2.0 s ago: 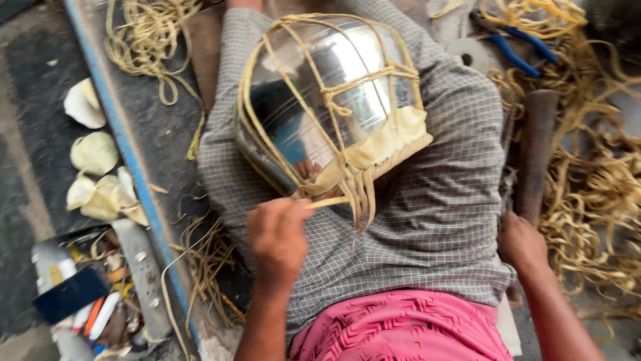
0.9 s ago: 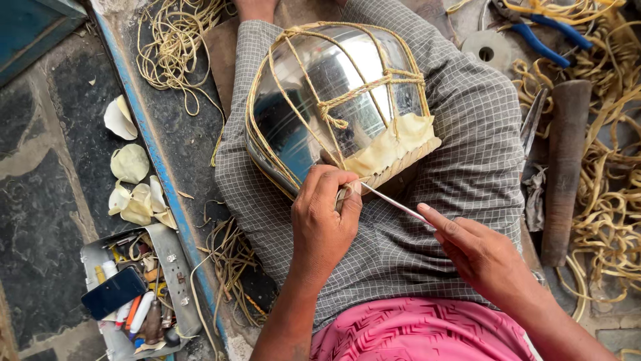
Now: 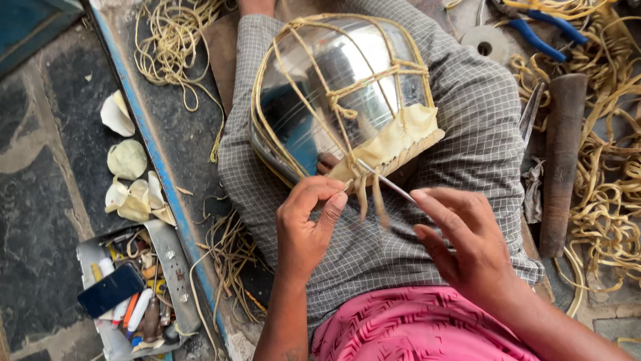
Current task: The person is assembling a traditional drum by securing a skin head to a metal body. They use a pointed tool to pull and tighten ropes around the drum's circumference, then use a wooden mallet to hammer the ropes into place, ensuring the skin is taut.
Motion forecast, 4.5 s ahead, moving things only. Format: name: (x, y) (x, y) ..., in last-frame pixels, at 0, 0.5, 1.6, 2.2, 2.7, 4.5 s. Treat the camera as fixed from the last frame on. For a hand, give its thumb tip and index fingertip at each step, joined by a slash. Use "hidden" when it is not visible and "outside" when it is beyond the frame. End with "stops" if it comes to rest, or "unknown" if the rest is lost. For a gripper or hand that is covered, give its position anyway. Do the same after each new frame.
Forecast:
steel drum with skin head: (345, 102) (323, 116) (304, 118) (308, 121) (314, 113) (311, 111)
long awl with wooden handle: (426, 209) (402, 214) (419, 232) (425, 242) (387, 212) hidden
left hand: (346, 195)/(339, 194) (318, 200)/(313, 187) (343, 182)/(338, 180) (349, 178)/(340, 182) (345, 174)/(339, 176) (331, 158)/(319, 154)
right hand: (416, 231)/(417, 193) (374, 217)/(381, 206) (409, 248)/(414, 233) (386, 227)/(398, 203) (371, 209)/(383, 200) unknown

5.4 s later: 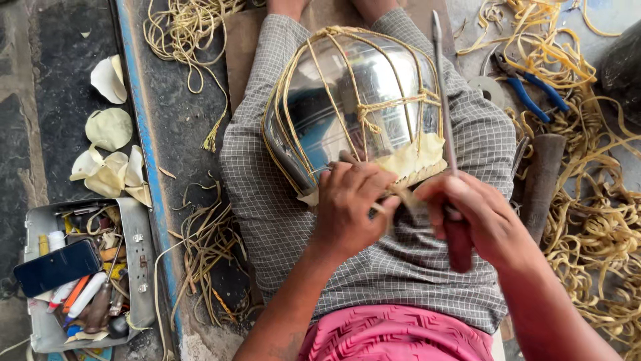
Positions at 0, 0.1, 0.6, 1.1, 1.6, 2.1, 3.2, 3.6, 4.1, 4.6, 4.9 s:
steel drum with skin head: (353, 115) (349, 111) (355, 110) (360, 111) (362, 107) (363, 115) (337, 113) (342, 107) (341, 103) (342, 107) (345, 111)
long awl with wooden handle: (451, 160) (467, 181) (427, 247) (425, 245) (418, 237) (422, 232) (421, 242) (421, 242) (421, 242) (421, 242) (417, 234)
rawhide lacing strip: (399, 196) (392, 201) (356, 186) (372, 200) (385, 215) (380, 217) (383, 197) (380, 188) (374, 180) (368, 175) (398, 196)
left hand: (381, 193)/(386, 179) (382, 183)/(384, 175) (379, 164)/(372, 160) (378, 176)/(377, 167) (394, 189)/(388, 175) (389, 198)/(391, 187) (380, 208)/(378, 189) (359, 187)/(355, 188) (369, 181)/(361, 180) (382, 196)/(376, 177) (387, 177)/(376, 170)
right hand: (447, 193)/(431, 200) (457, 224)/(448, 198) (439, 282)/(429, 230) (430, 272)/(427, 227) (421, 263)/(416, 225) (427, 258)/(426, 221) (395, 206)/(391, 195) (395, 176)/(395, 167) (379, 180)/(373, 164) (383, 176)/(383, 164) (414, 238)/(412, 220)

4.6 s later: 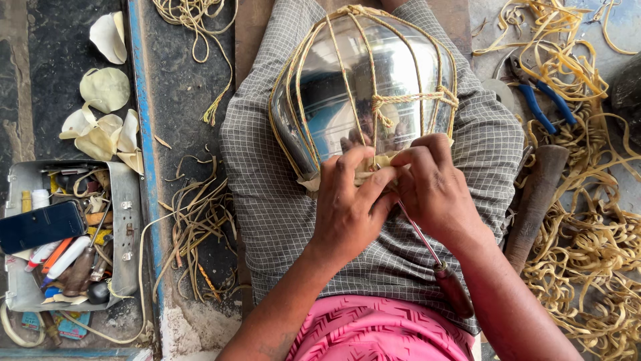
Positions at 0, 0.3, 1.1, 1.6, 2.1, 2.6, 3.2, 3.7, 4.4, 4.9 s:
steel drum with skin head: (363, 97) (366, 101) (364, 110) (364, 97) (364, 102) (357, 102) (359, 102) (348, 105) (345, 108) (337, 109)
long awl with wooden handle: (429, 246) (420, 236) (417, 233) (531, 248) (436, 248) (428, 239) (413, 255) stops
rawhide lacing strip: (381, 170) (409, 196) (389, 190) (393, 212) (381, 190) (388, 195) (376, 202) (381, 206) (380, 211) (375, 214)
left hand: (392, 194)/(390, 174) (401, 175)/(390, 167) (386, 179)/(375, 179) (382, 209)/(363, 188) (371, 182)/(365, 170) (373, 187)/(370, 172) (364, 215)/(357, 194) (379, 203)/(376, 190) (376, 195)/(380, 182) (365, 198)/(361, 190)
right hand: (395, 174)/(396, 161) (416, 240)/(415, 221) (412, 210)/(399, 216) (518, 262)/(508, 217) (443, 275)/(436, 225) (433, 263)/(430, 217) (415, 216)/(404, 185) (386, 219)/(387, 196) (377, 218)/(386, 197) (377, 197)/(380, 188)

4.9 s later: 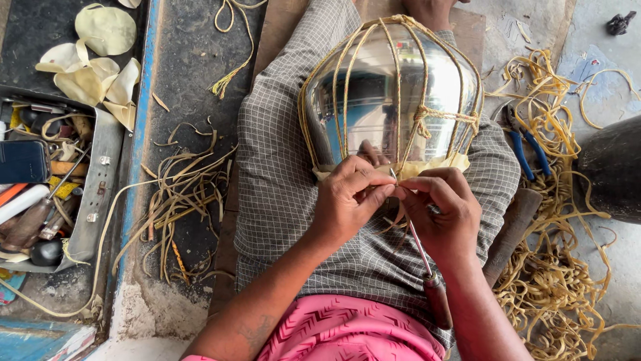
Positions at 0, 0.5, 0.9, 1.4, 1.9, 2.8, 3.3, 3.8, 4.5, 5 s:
long awl with wooden handle: (421, 251) (421, 251) (421, 251) (421, 251) (421, 251) (418, 251) (421, 264) (449, 246) (420, 200) (418, 175)
rawhide lacing strip: (398, 206) (397, 207) (396, 200) (398, 204) (399, 204) (398, 210) (395, 197) (395, 204) (387, 204) (390, 195)
left hand: (392, 188)/(390, 181) (386, 180)/(377, 181) (392, 179)/(382, 179) (391, 175)/(383, 174) (391, 179)/(383, 177) (398, 195)/(404, 184) (395, 185)/(393, 173) (387, 174)/(378, 173) (380, 177)/(370, 178) (398, 189)/(391, 177)
right hand: (403, 191)/(409, 182) (410, 185)/(410, 174) (400, 183)/(400, 165) (397, 182)/(398, 163) (398, 181)/(397, 163) (404, 253)/(410, 231) (418, 289)/(412, 266) (425, 272)/(430, 258) (405, 213)/(407, 227) (412, 192)/(411, 181)

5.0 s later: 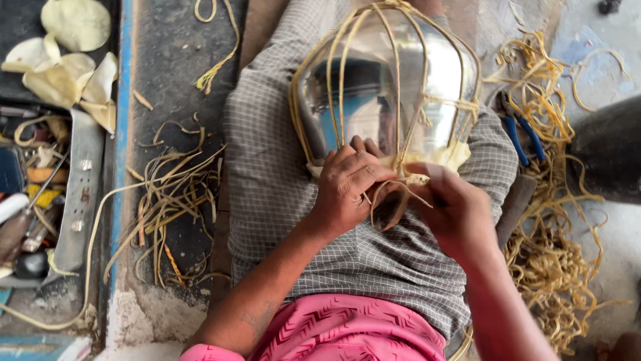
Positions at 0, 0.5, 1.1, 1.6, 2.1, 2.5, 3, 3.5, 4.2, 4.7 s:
steel drum with skin head: (385, 94) (397, 97) (404, 99) (407, 94) (402, 94) (388, 94) (380, 94) (382, 89) (391, 94) (387, 96)
long awl with wooden handle: (421, 170) (511, 207) (427, 250) (411, 240) (405, 218) (404, 238) stops
rawhide lacing strip: (393, 193) (410, 201) (422, 195) (424, 189) (417, 202) (396, 192) (371, 181) (380, 189) (385, 184) (399, 207)
left hand: (400, 186)/(393, 174) (383, 170)/(373, 167) (384, 170)/(374, 173) (389, 183)/(386, 170) (392, 185)/(391, 173) (389, 210)/(386, 196) (367, 170)/(362, 168) (370, 168)/(364, 165) (370, 166)/(367, 163) (388, 187)/(380, 172)
right hand: (415, 189)/(414, 177) (508, 208)/(493, 208) (435, 280)/(430, 230) (413, 259)/(407, 221) (399, 243)/(413, 214) (398, 205)/(402, 197) (451, 166)/(422, 154) (400, 178)/(397, 171) (383, 171)/(381, 155) (399, 175)/(402, 166)

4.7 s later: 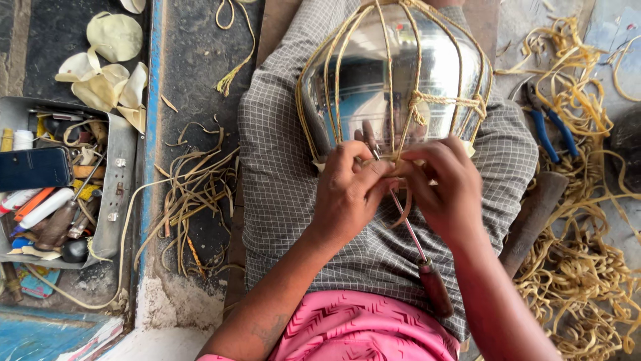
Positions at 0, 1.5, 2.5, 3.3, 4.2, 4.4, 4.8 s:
steel drum with skin head: (394, 88) (387, 100) (449, 133) (424, 101) (418, 102) stops
long awl with wooden handle: (414, 236) (385, 185) (553, 252) (476, 278) hidden hidden hidden
dark-bladed knife: hidden hidden (529, 222) hidden (508, 208) (474, 218) (390, 218)
rawhide lacing strip: (401, 201) (375, 196) hidden (337, 142) (330, 140) stops
left hand: (397, 180)/(389, 165) (378, 184)/(372, 182) (338, 95)/(344, 91) (285, 231)/(293, 212) (349, 164)/(343, 160) (346, 166)/(339, 162) (347, 171)/(341, 156)
right hand: (408, 168)/(412, 159) (384, 201)/(403, 204) (531, 265)/(547, 251) (480, 237)/(488, 238) (491, 252)/(507, 239) (467, 262)/(472, 242) (409, 261)/(409, 229)

